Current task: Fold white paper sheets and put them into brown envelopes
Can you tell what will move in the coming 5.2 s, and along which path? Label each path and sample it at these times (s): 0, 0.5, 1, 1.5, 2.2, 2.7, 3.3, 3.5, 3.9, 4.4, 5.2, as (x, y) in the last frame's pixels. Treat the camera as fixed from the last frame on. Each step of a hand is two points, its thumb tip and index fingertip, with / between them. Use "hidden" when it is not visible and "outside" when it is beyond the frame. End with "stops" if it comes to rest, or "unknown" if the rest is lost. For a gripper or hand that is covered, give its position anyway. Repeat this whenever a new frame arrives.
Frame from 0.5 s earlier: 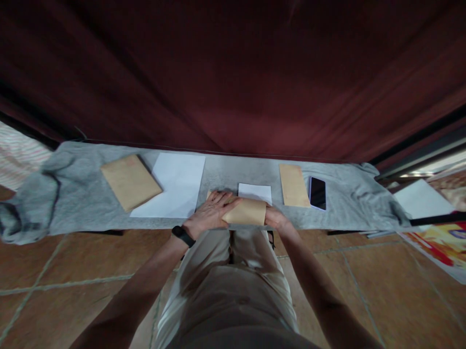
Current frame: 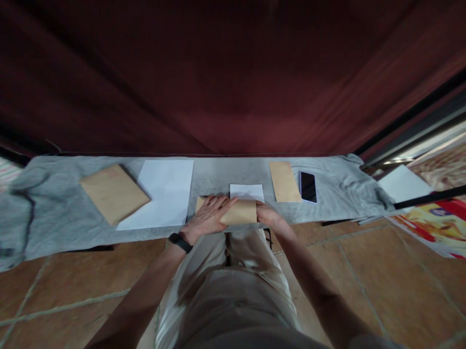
brown envelope: (230, 212) (228, 209) (230, 214) (222, 207) (199, 200) (192, 204) (194, 204) (194, 204) (194, 204) (202, 202) (200, 203)
folded white paper: (246, 193) (246, 193) (246, 193) (246, 193) (245, 196) (249, 193) (253, 202) (250, 204) (256, 199) (250, 200) (245, 198)
left hand: (224, 224)/(236, 199) (223, 222)/(229, 194) (224, 226)/(232, 200) (220, 219)/(228, 193) (199, 217)/(204, 188) (220, 221)/(219, 189) (243, 207)/(243, 202) (239, 209)/(238, 208) (221, 217)/(217, 186) (205, 218)/(208, 188) (206, 217)/(207, 186)
right hand: (242, 208)/(238, 204) (254, 204)/(250, 201) (250, 222)/(239, 217) (244, 207)/(239, 204) (255, 200)/(262, 196) (260, 198)/(265, 201) (267, 207)/(267, 207) (265, 209)/(262, 206) (268, 205)/(265, 201) (262, 205)/(260, 201) (257, 199)/(256, 201)

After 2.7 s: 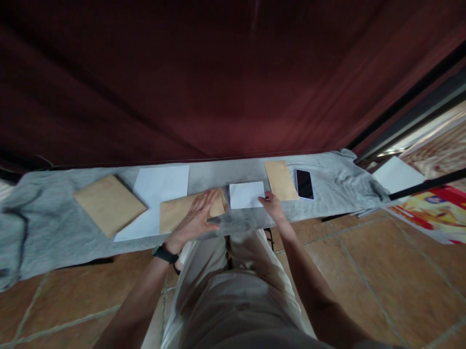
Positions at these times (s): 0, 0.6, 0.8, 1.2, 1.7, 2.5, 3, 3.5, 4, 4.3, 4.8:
brown envelope: (189, 209) (191, 210) (191, 210) (191, 210) (199, 207) (198, 208) (198, 208) (201, 208) (204, 207) stops
folded white paper: (247, 195) (250, 203) (248, 205) (254, 200) (248, 201) (242, 199) (239, 201) (235, 200) (233, 201) (232, 199) (232, 197)
left hand: (219, 225)/(216, 192) (240, 209)/(240, 204) (237, 211)/(236, 210) (220, 221)/(214, 190) (204, 223)/(205, 192) stops
right hand: (258, 199)/(263, 201) (264, 207)/(265, 207) (262, 210)/(260, 207) (265, 205)/(263, 201) (259, 205)/(257, 202) (255, 200)/(254, 202) (253, 201)/(249, 202) (249, 201)/(247, 204) (237, 202)/(233, 207) (231, 206)/(228, 208) (232, 205)/(228, 204)

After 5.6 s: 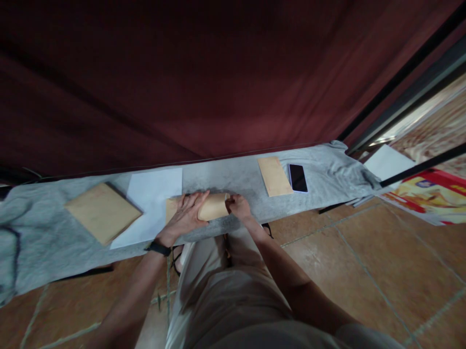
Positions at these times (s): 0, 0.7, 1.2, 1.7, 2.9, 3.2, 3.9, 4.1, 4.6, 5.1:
brown envelope: (199, 208) (217, 183) (219, 186) (219, 186) (213, 190) stops
left hand: (208, 220)/(208, 191) (210, 207)/(199, 193) (224, 211)/(208, 200) (220, 212)/(206, 198) (218, 226)/(217, 214) (218, 226)/(216, 214) (218, 226)/(217, 215) (217, 226)/(215, 214) (220, 215)/(215, 205) (225, 199)/(225, 189)
right hand: (229, 204)/(226, 204) (232, 195)/(233, 195) (229, 201)/(232, 200) (225, 204)/(228, 203) (227, 221)/(223, 211) stops

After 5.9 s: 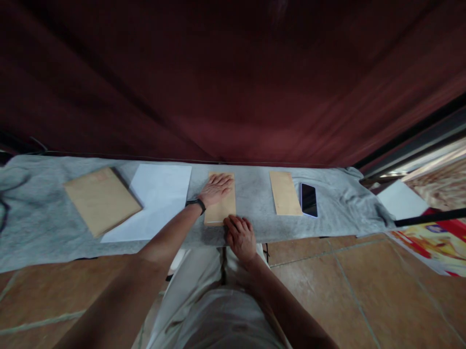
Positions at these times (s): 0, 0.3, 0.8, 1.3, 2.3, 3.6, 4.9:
left hand: (229, 190)/(234, 181) (229, 198)/(235, 189) (225, 223)/(232, 211) (216, 223)/(223, 218) (212, 219)/(219, 216) (231, 195)/(236, 186) (221, 233)/(219, 213)
right hand: (229, 233)/(225, 220) (229, 233)/(224, 220) (230, 231)/(226, 221) (231, 220)/(227, 220) (225, 232)/(221, 222) stops

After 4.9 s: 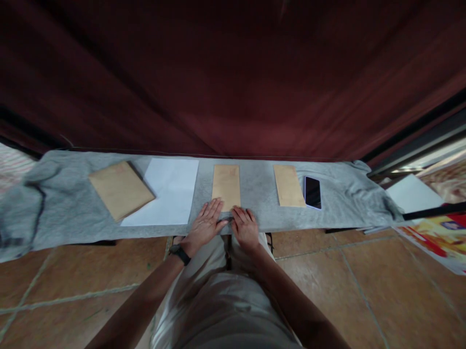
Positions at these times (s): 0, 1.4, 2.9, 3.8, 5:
brown envelope: (226, 187) (226, 187) (226, 188) (232, 175) (233, 191)
left hand: (226, 222)/(224, 203) (230, 225)/(232, 210) (221, 215)/(221, 205) (244, 204)/(239, 189) (229, 189)/(231, 180)
right hand: (233, 221)/(230, 211) (234, 223)/(232, 211) (233, 223)/(232, 210) (239, 206)/(235, 207) (243, 224)/(238, 214)

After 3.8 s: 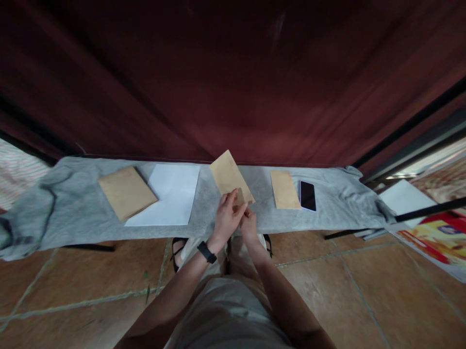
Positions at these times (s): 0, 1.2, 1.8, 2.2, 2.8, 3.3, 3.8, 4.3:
brown envelope: (231, 178) (231, 194) (231, 197) (231, 195) stops
left hand: (242, 205)/(237, 191) (228, 192)/(230, 184) (238, 188)/(240, 180) (240, 199)/(243, 189) (239, 214)/(244, 202) (239, 227)/(242, 210) (236, 235)/(239, 215) (235, 234)/(238, 215)
right hand: (237, 208)/(233, 209) (241, 226)/(236, 216) (241, 227)/(236, 216) (241, 227)/(236, 216) (241, 226)/(236, 216) (241, 227)/(237, 216) (242, 226)/(237, 215) (238, 227)/(235, 215)

